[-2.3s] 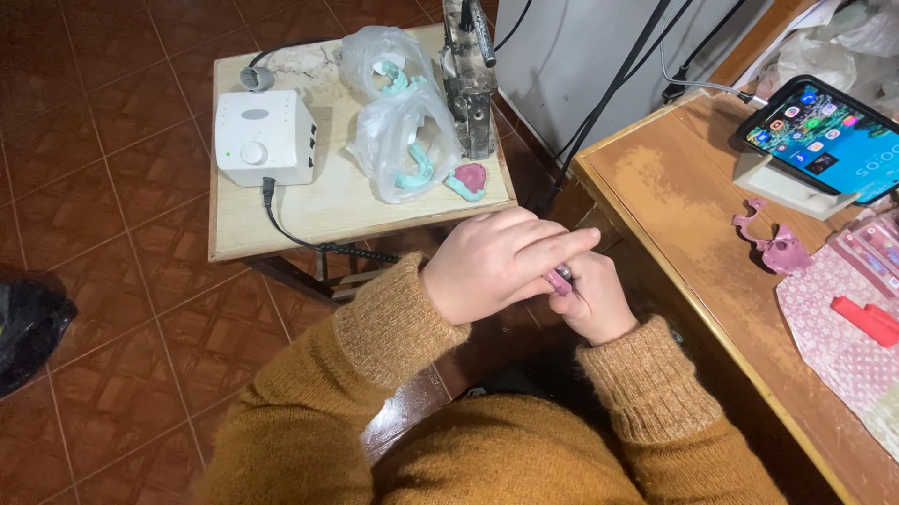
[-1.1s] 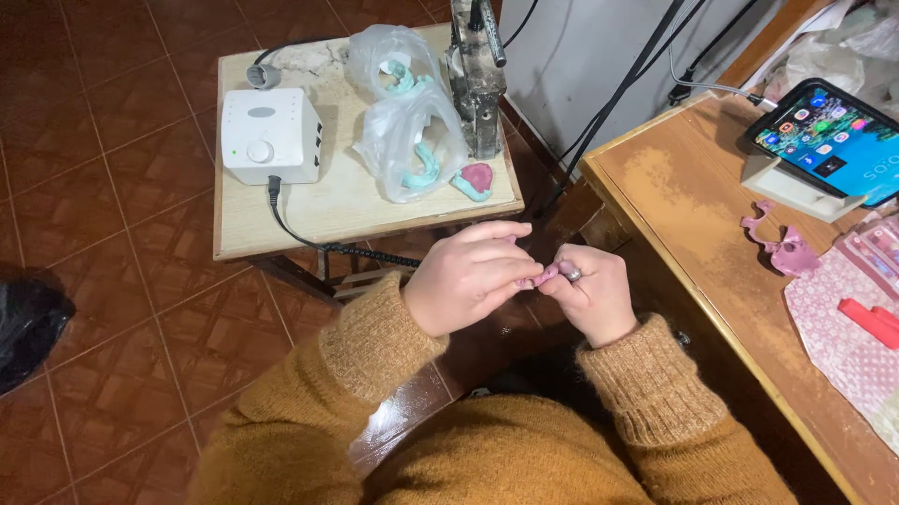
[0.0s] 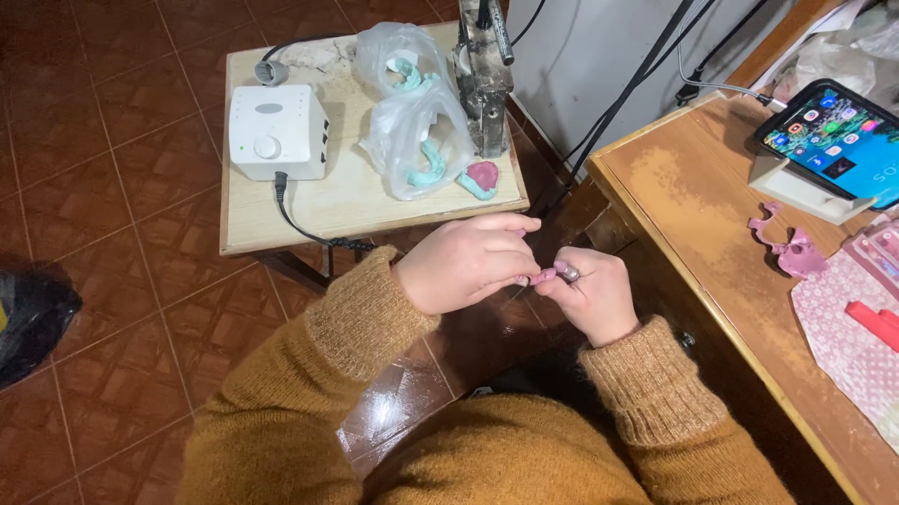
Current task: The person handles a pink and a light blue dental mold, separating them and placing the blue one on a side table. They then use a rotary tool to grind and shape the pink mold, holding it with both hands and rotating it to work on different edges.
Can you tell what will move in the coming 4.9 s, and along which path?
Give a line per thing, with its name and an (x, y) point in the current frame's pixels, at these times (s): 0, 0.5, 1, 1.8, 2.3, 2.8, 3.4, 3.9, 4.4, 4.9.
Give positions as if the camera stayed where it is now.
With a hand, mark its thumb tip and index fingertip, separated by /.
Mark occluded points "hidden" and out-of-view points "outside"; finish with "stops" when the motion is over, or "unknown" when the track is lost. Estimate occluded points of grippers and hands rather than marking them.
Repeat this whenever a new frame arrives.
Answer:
pink dental mold: (541, 276) (557, 254) (522, 257) (457, 260) (454, 263) (454, 275) (464, 262) (478, 259) (486, 250) (494, 252)
rotary tool handpiece with coiled cord: (567, 272) (575, 248) (551, 255) (504, 259) (498, 254) (500, 259) (503, 256) (511, 256) (507, 263) (509, 266)
left hand: (520, 280)/(529, 270) (543, 279)/(558, 251) (506, 282)/(522, 259) (442, 282)/(455, 262) (438, 283)/(448, 273) (432, 293)/(449, 279) (441, 283)/(461, 267) (462, 282)/(479, 261) (471, 275)/(485, 251) (478, 278)/(493, 255)
right hand: (531, 281)/(562, 282) (560, 252)/(550, 266) (522, 258)/(529, 258) (470, 261)/(505, 265) (460, 268)/(503, 263) (460, 275)/(506, 266) (470, 262)/(489, 261) (483, 260)/(495, 263) (483, 265)/(482, 257) (488, 266)/(486, 263)

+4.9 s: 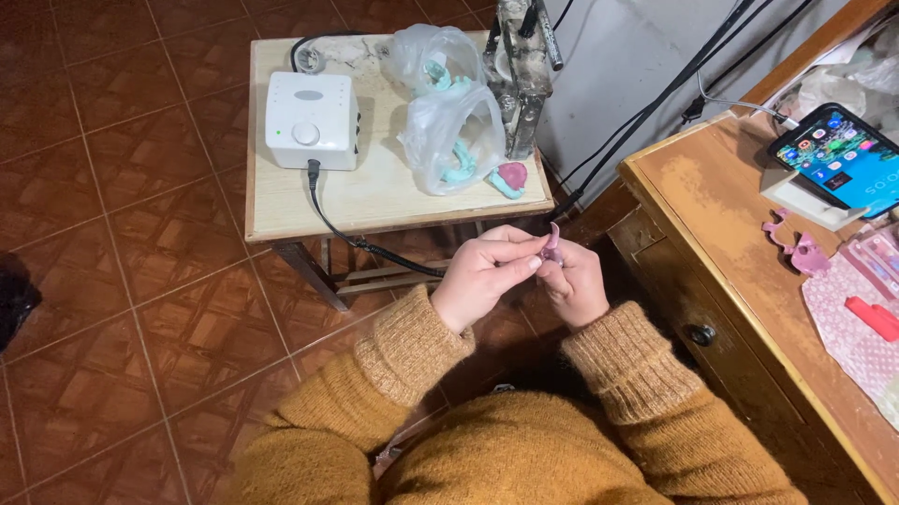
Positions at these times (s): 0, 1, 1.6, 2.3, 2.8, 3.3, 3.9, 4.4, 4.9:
pink dental mold: (552, 240) (556, 242) (553, 246) (552, 258) (551, 255) (552, 250) (556, 255) (556, 247) (561, 245)
rotary tool handpiece with coiled cord: (553, 258) (560, 258) (564, 254) (566, 258) (570, 259) (574, 259) (570, 274) stops
left hand: (535, 263)/(551, 243) (541, 267)/(557, 243) (538, 270)/(552, 247) (529, 278)/(550, 265) (532, 274)/(549, 257) (539, 279)/(559, 229) (546, 281)/(562, 231) (544, 272)/(561, 225) (554, 265)/(563, 225)
right hand: (535, 257)/(529, 255) (548, 267)/(532, 264) (544, 254)/(543, 259) (537, 268)/(554, 269) (543, 259)/(552, 265) (552, 260)/(572, 270) (537, 280)/(561, 274) (545, 266)/(555, 267) (553, 268)/(550, 279)

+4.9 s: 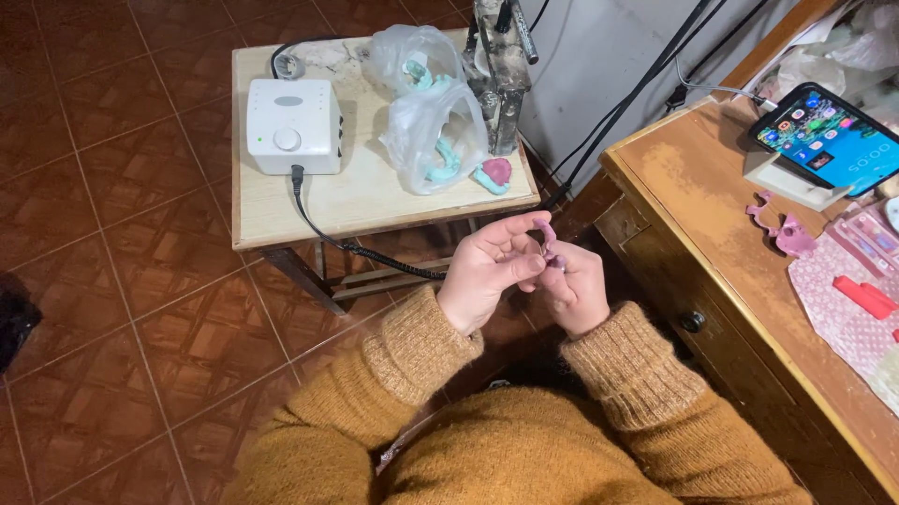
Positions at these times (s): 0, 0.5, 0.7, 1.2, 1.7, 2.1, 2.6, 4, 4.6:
pink dental mold: (546, 238) (547, 239) (549, 239) (549, 241) (551, 250) (543, 254) (541, 257) (535, 267) (534, 268)
left hand: (540, 259)/(548, 219) (540, 261)/(548, 222) (542, 263)/(550, 223) (544, 263)/(548, 222) (541, 278)/(555, 225) (535, 278)/(549, 227) (530, 277)/(547, 230) (542, 245)/(545, 241) (540, 248)/(544, 249)
right hand: (539, 262)/(538, 273) (540, 272)/(539, 281) (538, 271)/(535, 280) (543, 278)/(539, 270) (527, 284)/(563, 269) (523, 281)/(562, 269) (524, 282)/(553, 271) (538, 267)/(539, 269) (537, 288)/(551, 273)

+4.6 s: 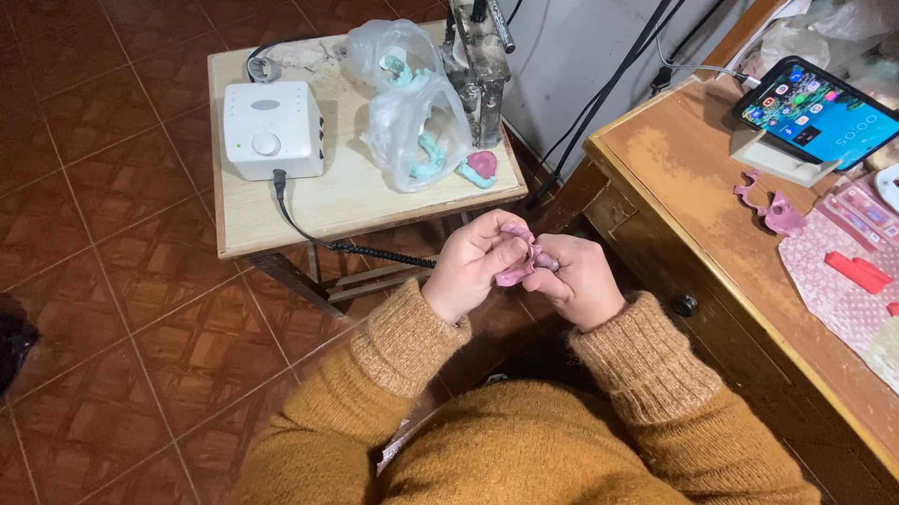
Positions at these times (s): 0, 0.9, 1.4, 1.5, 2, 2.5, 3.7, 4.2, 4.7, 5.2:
left hand: (521, 241)/(525, 241) (515, 251)/(524, 254) (521, 247)/(521, 247) (522, 247)/(522, 243) (520, 249)/(525, 230) (520, 247)/(528, 228) (517, 237)/(522, 224) (510, 232)/(512, 219) (512, 232)/(511, 220) (508, 227)/(508, 213)
right hand: (519, 281)/(535, 264) (529, 294)/(517, 275) (524, 286)/(540, 270) (521, 278)/(544, 269) (520, 276)/(542, 266) (520, 275)/(538, 264) (514, 272)/(554, 262) (513, 266)/(538, 265) (513, 263)/(530, 264) (517, 258)/(515, 265)

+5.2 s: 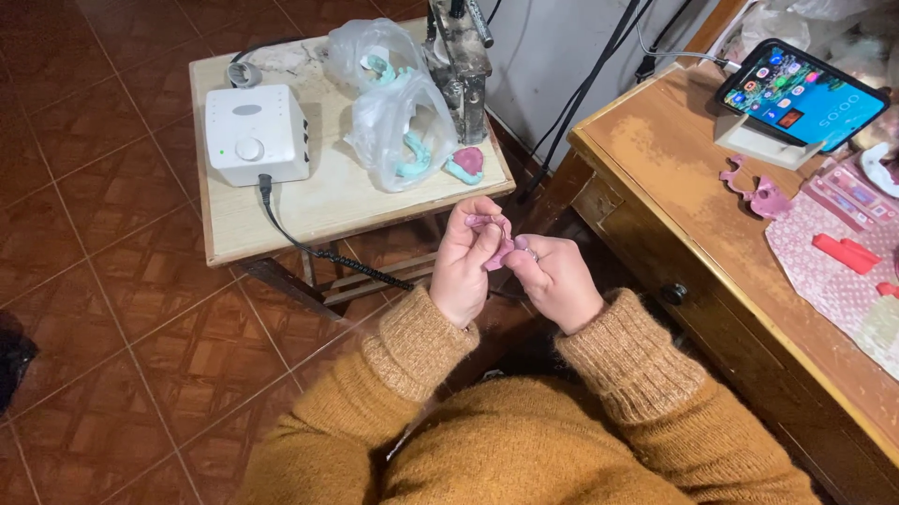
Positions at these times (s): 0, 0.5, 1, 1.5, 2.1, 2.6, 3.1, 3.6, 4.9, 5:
pink dental mold: (496, 244) (497, 242) (495, 238) (499, 243) (494, 247) (495, 252) (495, 251) (495, 250) (518, 265) (517, 260)
left hand: (496, 224)/(496, 210) (493, 222)/(493, 209) (488, 220)/(489, 206) (502, 227)/(504, 214) (500, 234)/(506, 221) (501, 240)/(507, 227) (499, 236)/(507, 224) (500, 238)/(507, 226) (507, 255)/(505, 244) (505, 253)/(503, 242)
right hand: (506, 254)/(506, 262) (508, 252)/(497, 270) (502, 249)/(508, 262) (501, 258)/(511, 256) (498, 267)/(528, 258) (497, 269)/(525, 257) (499, 265)/(520, 256) (498, 266)/(519, 258) (504, 294)/(531, 271) (503, 290)/(532, 271)

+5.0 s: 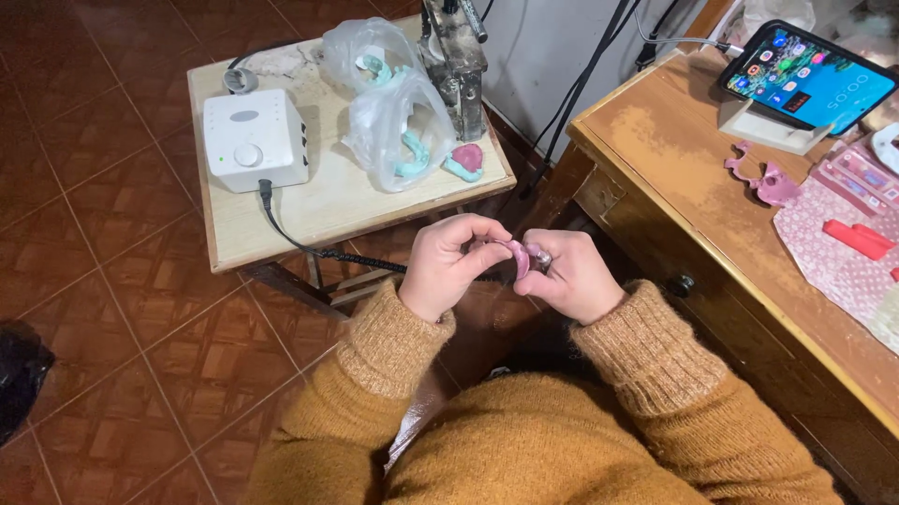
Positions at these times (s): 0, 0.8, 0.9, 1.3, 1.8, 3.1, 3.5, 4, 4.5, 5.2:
pink dental mold: (518, 258) (522, 270) (521, 270) (520, 271) (518, 253) (506, 223) (503, 222) (500, 224) (505, 240) (509, 230)
rotary tool handpiece with coiled cord: (541, 257) (539, 261) (538, 261) (539, 259) (540, 252) (542, 236) (537, 235) (539, 233) (534, 243) (542, 246)
left hand: (505, 251)/(503, 240) (514, 259)/(520, 241) (513, 259)/(521, 242) (513, 257)/(521, 243) (507, 246)/(509, 238) (490, 223)/(486, 219) (488, 222)/(482, 217) (489, 223)/(480, 225) (494, 238)/(492, 233) (500, 230)/(491, 227)
right hand: (505, 289)/(534, 268) (505, 297)/(520, 264) (506, 300)/(518, 263) (503, 299)/(523, 264) (506, 270)/(537, 260) (513, 236)/(535, 249) (513, 233)/(524, 249) (512, 233)/(532, 238) (509, 254)/(525, 248) (515, 240)/(519, 230)

